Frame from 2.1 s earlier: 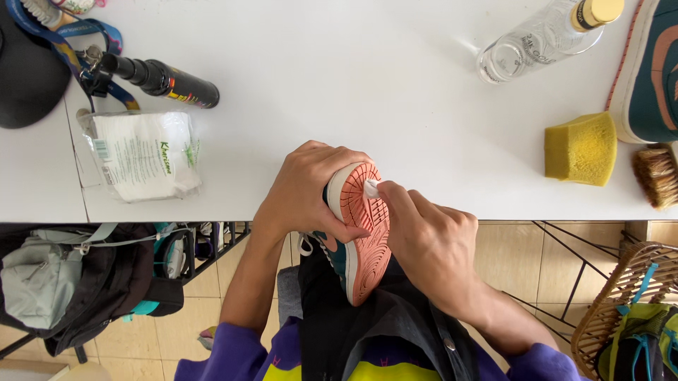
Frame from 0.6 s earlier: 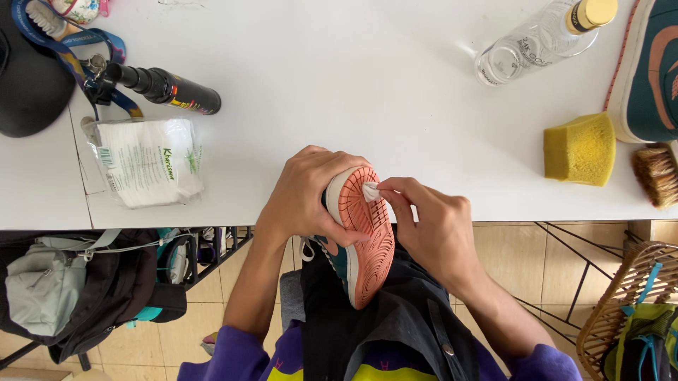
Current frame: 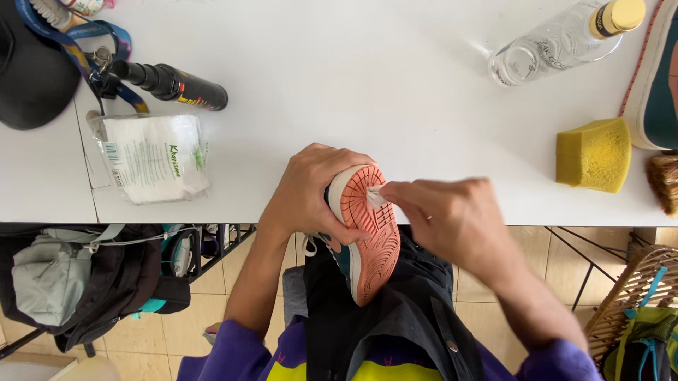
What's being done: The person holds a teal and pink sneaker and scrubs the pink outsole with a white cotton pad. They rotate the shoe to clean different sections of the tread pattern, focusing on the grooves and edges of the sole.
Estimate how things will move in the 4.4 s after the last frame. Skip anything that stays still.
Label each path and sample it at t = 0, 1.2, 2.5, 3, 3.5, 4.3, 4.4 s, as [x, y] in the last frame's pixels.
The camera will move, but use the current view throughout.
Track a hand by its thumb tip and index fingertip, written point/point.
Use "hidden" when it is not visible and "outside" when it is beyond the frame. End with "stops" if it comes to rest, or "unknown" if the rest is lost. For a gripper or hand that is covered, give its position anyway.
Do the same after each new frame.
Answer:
teal and pink sneaker: [363, 235] [356, 222] [344, 292] [357, 277] [355, 285] [368, 265] [367, 264]
white cotton pad: [376, 197] [417, 236] [324, 345] [353, 304] [336, 327] [352, 294] [349, 293]
left hand: [374, 243]/[375, 170] [344, 275]/[272, 200] [334, 334]/[320, 291] [360, 308]/[318, 280] [351, 321]/[322, 280] [371, 301]/[330, 274] [370, 298]/[329, 272]
right hand: [394, 191]/[387, 197] [431, 231]/[427, 225] [365, 349]/[334, 339] [373, 307]/[374, 307] [356, 322]/[356, 334] [375, 290]/[365, 292] [370, 288]/[363, 287]

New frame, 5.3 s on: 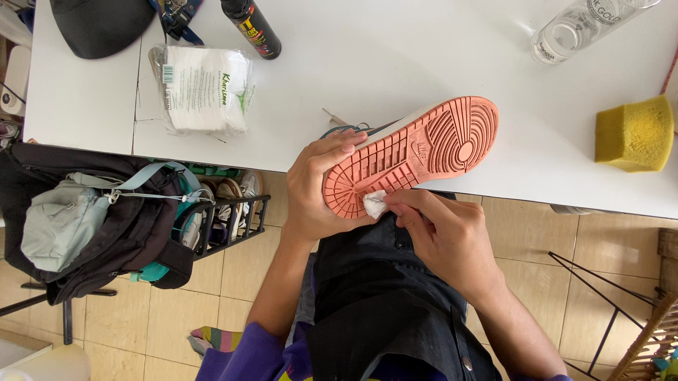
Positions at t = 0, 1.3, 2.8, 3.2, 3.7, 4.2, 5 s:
teal and pink sneaker: [408, 157] [411, 142] [427, 149] [431, 144] [430, 150] [432, 153] [428, 138]
white cotton pad: [375, 203] [384, 179] [378, 186] [388, 193] [404, 205] [403, 209] [432, 204]
left hand: [399, 200]/[358, 150] [389, 191]/[375, 173] [404, 194]/[392, 138] [411, 187]/[396, 138] [397, 186]/[396, 149] [415, 198]/[403, 158] [413, 180]/[419, 155]
right hand: [400, 203]/[391, 204] [378, 178]/[378, 166] [411, 198]/[390, 190] [416, 206]/[396, 203] [450, 211]/[406, 208] [429, 214]/[413, 212] [455, 211]/[442, 204]

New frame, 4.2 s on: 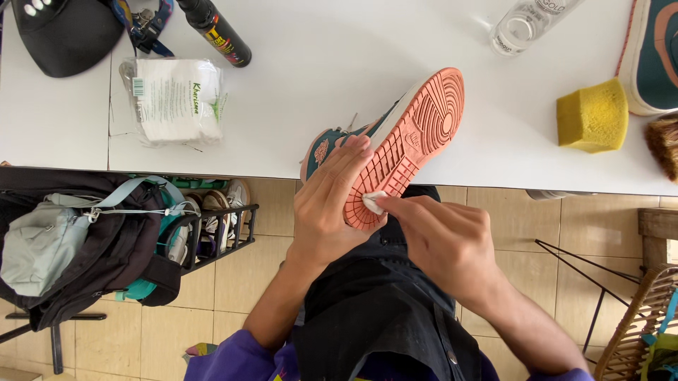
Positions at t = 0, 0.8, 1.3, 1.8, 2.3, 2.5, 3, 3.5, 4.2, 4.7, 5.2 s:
teal and pink sneaker: [396, 145] [391, 131] [386, 132] [391, 129] [395, 137] [394, 136] [395, 135] [398, 138] [400, 141] [400, 144] [352, 185]
white cotton pad: [373, 201] [402, 195] [383, 196] [382, 197] [373, 203] [391, 194] [375, 204] [379, 206] [403, 201] [379, 204] [389, 190]
left hand: [385, 191]/[368, 152] [383, 174]/[383, 148] [381, 176]/[379, 148] [376, 179]/[376, 150] [373, 186]/[376, 156] [381, 184]/[374, 155] [378, 185]/[374, 156] [390, 188]/[377, 160] [379, 182]/[372, 148] [379, 186]/[378, 149] [331, 231]/[316, 150]
right hand: [398, 204]/[382, 203] [425, 201]/[411, 194] [417, 201]/[396, 200] [419, 211]/[389, 196] [387, 200]/[381, 205] [400, 195]/[387, 191] [400, 204]/[382, 203] [394, 208]/[387, 210] [435, 202]/[407, 205] [421, 225]/[390, 208] [408, 190]/[401, 189]

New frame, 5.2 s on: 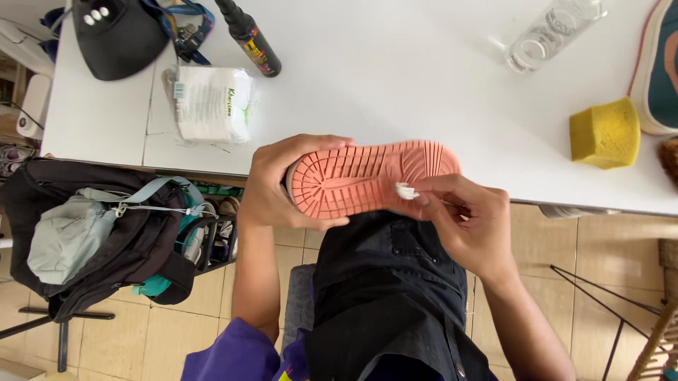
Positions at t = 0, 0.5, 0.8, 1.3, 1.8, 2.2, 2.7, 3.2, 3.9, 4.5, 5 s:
teal and pink sneaker: [373, 180] [349, 238] [354, 220] [361, 211] [355, 179] [357, 113] [359, 117] [355, 128] [354, 131] [359, 133] [371, 132]
white cotton pad: [406, 190] [372, 202] [373, 178] [375, 166] [394, 165] [360, 158] [342, 147] [376, 163] [345, 174] [342, 173] [338, 176]
left hand: [351, 224]/[342, 146] [318, 230]/[375, 187] [338, 204]/[382, 168] [361, 196]/[379, 165] [331, 212]/[356, 140] [351, 162]/[321, 107] [344, 160]/[327, 118] [346, 172]/[331, 141] [353, 185]/[329, 146] [349, 180]/[310, 144] [351, 173]/[324, 148]
right hand: [424, 191]/[418, 190] [380, 200]/[370, 195] [393, 179]/[383, 174] [401, 178]/[380, 172] [416, 167]/[404, 158] [391, 151]/[375, 151] [377, 146]/[356, 146] [411, 167]/[391, 159] [390, 185]/[349, 177] [363, 177]/[351, 166] [385, 182]/[349, 179]

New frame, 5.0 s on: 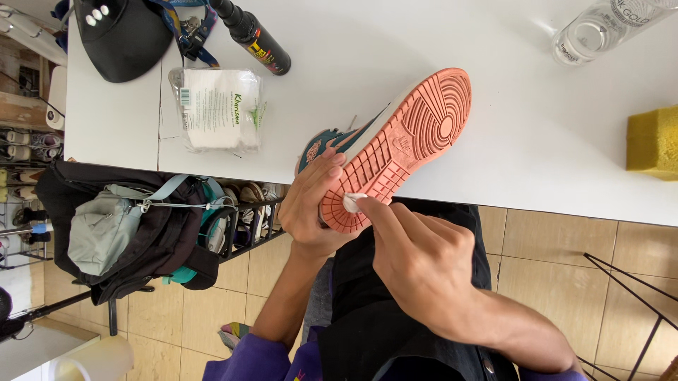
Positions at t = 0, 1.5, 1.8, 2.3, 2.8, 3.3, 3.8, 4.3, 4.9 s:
teal and pink sneaker: [390, 149] [391, 150] [389, 150] [396, 150] [407, 145] [411, 141] [383, 141] [348, 264] [356, 256]
white cotton pad: [353, 202] [389, 200] [386, 201] [360, 195] [376, 201] [398, 175] [418, 181] [392, 190] [385, 203]
left hand: [368, 193]/[337, 169] [383, 194]/[334, 157] [381, 197]/[333, 159] [390, 203]/[344, 159] [394, 196]/[359, 161] [400, 190]/[361, 153] [363, 189]/[326, 111] [321, 236]/[393, 200] [337, 219]/[400, 195]
right hand: [404, 209]/[365, 206] [402, 202]/[396, 197] [400, 201]/[393, 198] [380, 195]/[374, 198] [395, 206]/[387, 208] [419, 185]/[412, 185] [434, 184]/[430, 176] [407, 191]/[399, 183] [411, 203]/[394, 205]

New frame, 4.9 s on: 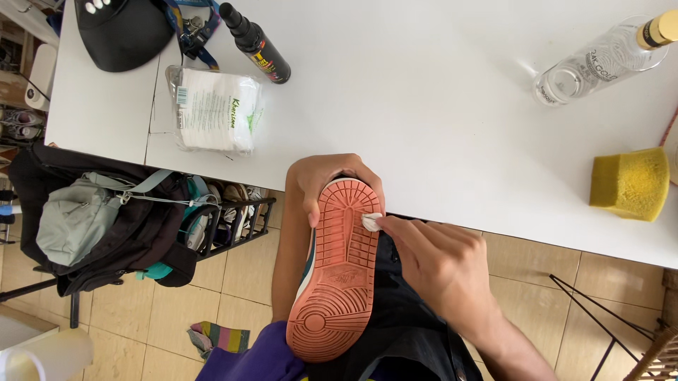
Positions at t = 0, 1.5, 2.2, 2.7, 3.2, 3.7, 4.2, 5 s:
teal and pink sneaker: [339, 269] [355, 268] [356, 272] [366, 278] [371, 278] [370, 282] [370, 284] [374, 291]
white cotton pad: [371, 221] [369, 216] [374, 224] [384, 226] [392, 231] [391, 236] [382, 235] [389, 244]
left hand: [324, 232]/[384, 213] [356, 179]/[390, 184] [347, 191]/[387, 197] [356, 198]/[399, 197] [358, 205]/[402, 201] [362, 212]/[400, 204] [355, 215]/[395, 203] [366, 231]/[399, 216]
right hand: [394, 223]/[378, 223] [397, 221]/[377, 222] [393, 229]/[382, 222] [412, 232]/[390, 235] [429, 234]/[406, 237] [421, 237]/[404, 244] [408, 236]/[386, 239] [430, 239]/[401, 245]

